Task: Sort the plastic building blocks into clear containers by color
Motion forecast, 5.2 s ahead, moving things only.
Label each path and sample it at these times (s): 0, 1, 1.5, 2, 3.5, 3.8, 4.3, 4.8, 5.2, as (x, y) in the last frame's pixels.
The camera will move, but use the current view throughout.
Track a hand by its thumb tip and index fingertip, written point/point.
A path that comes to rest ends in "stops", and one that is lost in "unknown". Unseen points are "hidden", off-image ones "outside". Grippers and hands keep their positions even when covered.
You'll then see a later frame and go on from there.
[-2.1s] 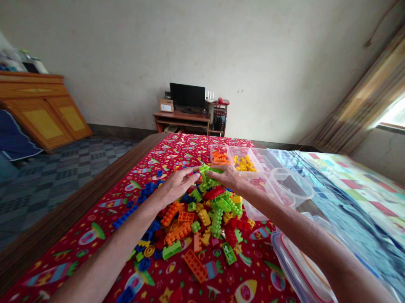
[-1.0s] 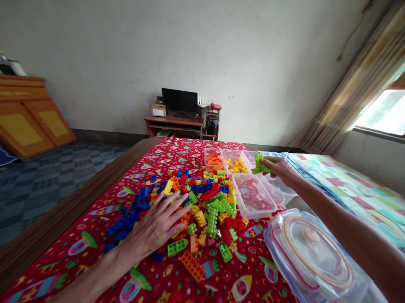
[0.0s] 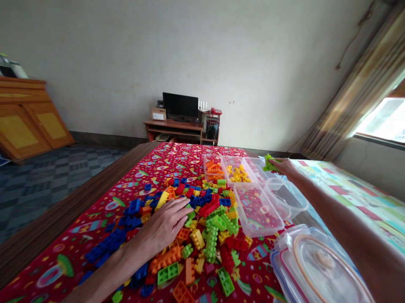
bunch of lime green blocks: (270, 163) (261, 177) stops
bunch of lime green blocks: (218, 220) (218, 220) (218, 220) (218, 220) (216, 209) (202, 210) (251, 163) (261, 175) (261, 175)
left hand: (186, 215)/(193, 212) (187, 218)/(193, 212) (182, 215)/(188, 216) (185, 221)/(195, 213) (189, 223)/(200, 210) (192, 218)/(196, 201) (191, 221)/(198, 216) (193, 231)/(204, 229) (198, 245)/(210, 235)
right hand: (266, 159)/(267, 163) (250, 162)/(247, 164) (211, 214)/(205, 205) unknown

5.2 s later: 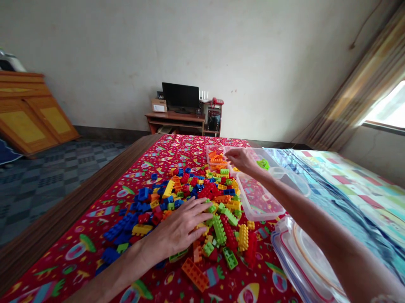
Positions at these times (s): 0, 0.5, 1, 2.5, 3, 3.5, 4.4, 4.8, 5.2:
bunch of red blocks: (209, 190) (200, 192) (194, 193) (199, 192) (203, 191) (202, 187) (247, 166) (238, 168) (223, 180)
left hand: (204, 226)/(214, 218) (188, 205)/(192, 203) (182, 196)/(186, 187) (188, 188)/(192, 178) (199, 176)/(200, 174) (198, 176)/(201, 166) (189, 172)/(193, 168) (206, 211)/(210, 209) (199, 189)/(194, 189)
right hand: (229, 157)/(224, 157) (199, 168)/(193, 167) (208, 192)/(198, 184) (207, 199)/(205, 201) unknown

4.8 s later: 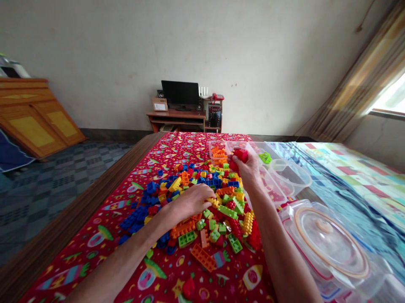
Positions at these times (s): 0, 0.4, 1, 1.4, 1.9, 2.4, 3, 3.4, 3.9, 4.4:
bunch of red blocks: (239, 158) (224, 170) (222, 170) (221, 170) (216, 174) (212, 174) (216, 173) (217, 172) (218, 170) (221, 168)
small yellow block: hidden hidden hidden (197, 176) (197, 176) (201, 173) (208, 177) (210, 177) (210, 175) (213, 172)
left hand: (210, 202)/(214, 200) (203, 182)/(198, 182) (198, 190)/(201, 187) (195, 198)/(202, 192) (193, 177)/(197, 168) (202, 176)/(201, 171) (196, 172)/(199, 171) stops
right hand: (232, 155)/(234, 150) (217, 170)/(220, 169) (217, 171)/(218, 170) (216, 171)/(217, 170) (210, 177)/(211, 175) (201, 176)/(202, 175) (210, 175)/(209, 174) (214, 176)/(210, 173) (214, 174)/(212, 173) (217, 172)/(212, 164)

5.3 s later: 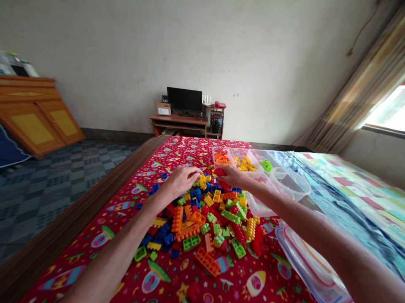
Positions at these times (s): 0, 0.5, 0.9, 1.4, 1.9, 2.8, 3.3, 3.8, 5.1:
bunch of red blocks: (221, 175) (223, 175) (250, 170) (260, 173) (259, 183) (254, 188) stops
bunch of red blocks: hidden hidden hidden hidden hidden hidden hidden (218, 189) (211, 206)
left hand: (199, 174)/(202, 175) (198, 175)/(202, 176) (198, 175)/(202, 177) (198, 176)/(202, 177) (197, 175)/(202, 176) (197, 182)/(200, 178) (197, 191)/(197, 192) (196, 200)/(200, 193) (196, 207)/(195, 208)
right hand: (217, 179)/(217, 180) (217, 178)/(223, 180) (242, 171)/(247, 174) (252, 173)/(257, 176) (251, 177)/(253, 176) (213, 195)/(207, 183) (213, 184)/(210, 181) (217, 191)/(216, 193) (213, 206)/(214, 202)

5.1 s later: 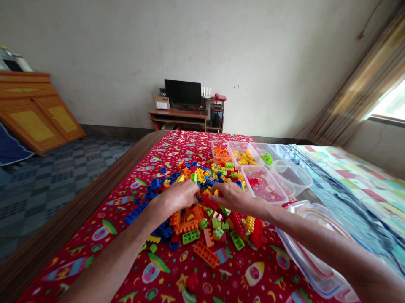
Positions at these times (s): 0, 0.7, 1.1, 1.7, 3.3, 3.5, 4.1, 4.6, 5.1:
bunch of red blocks: (210, 199) (213, 187) (204, 204) (212, 186) (207, 175) (212, 174) (260, 186) (265, 187) (265, 187)
long orange block: (206, 254) (206, 254) (206, 254) (206, 254) (206, 254) (206, 254) (206, 254) (206, 254) (200, 248)
left hand: (194, 201)/(194, 202) (194, 188)/(195, 190) (199, 192)/(201, 195) (200, 180)/(198, 183) (197, 163)/(197, 159) unknown
right hand: (211, 200)/(213, 196) (209, 192)/(216, 193) (204, 213)/(205, 204) (210, 196)/(210, 187) (201, 184)/(197, 174) (209, 179)/(206, 171) (259, 175)/(257, 170) (249, 223)/(238, 215) (262, 236)/(239, 227)

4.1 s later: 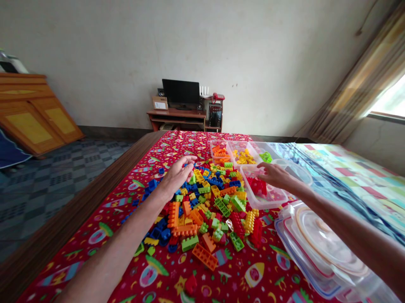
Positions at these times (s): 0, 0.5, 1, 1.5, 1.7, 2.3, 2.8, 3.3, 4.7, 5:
bunch of long red blocks: (246, 227) (246, 227) (244, 229) (226, 214) (218, 207) (218, 207) (218, 199) (216, 191) (229, 213) (230, 208)
long orange block: (205, 257) (205, 257) (199, 250) (191, 242) (188, 253) stops
left hand: (195, 165)/(197, 159) (186, 159)/(191, 155) (243, 286)/(254, 272) (208, 197)/(213, 195) (198, 179)/(202, 180) (217, 249)/(217, 233) (212, 229)/(214, 221) (202, 199)/(206, 185) (223, 230)/(221, 223) (224, 228)/(226, 223)
right hand: (258, 174)/(256, 169) (248, 224)/(237, 216) (262, 236)/(238, 228) unknown

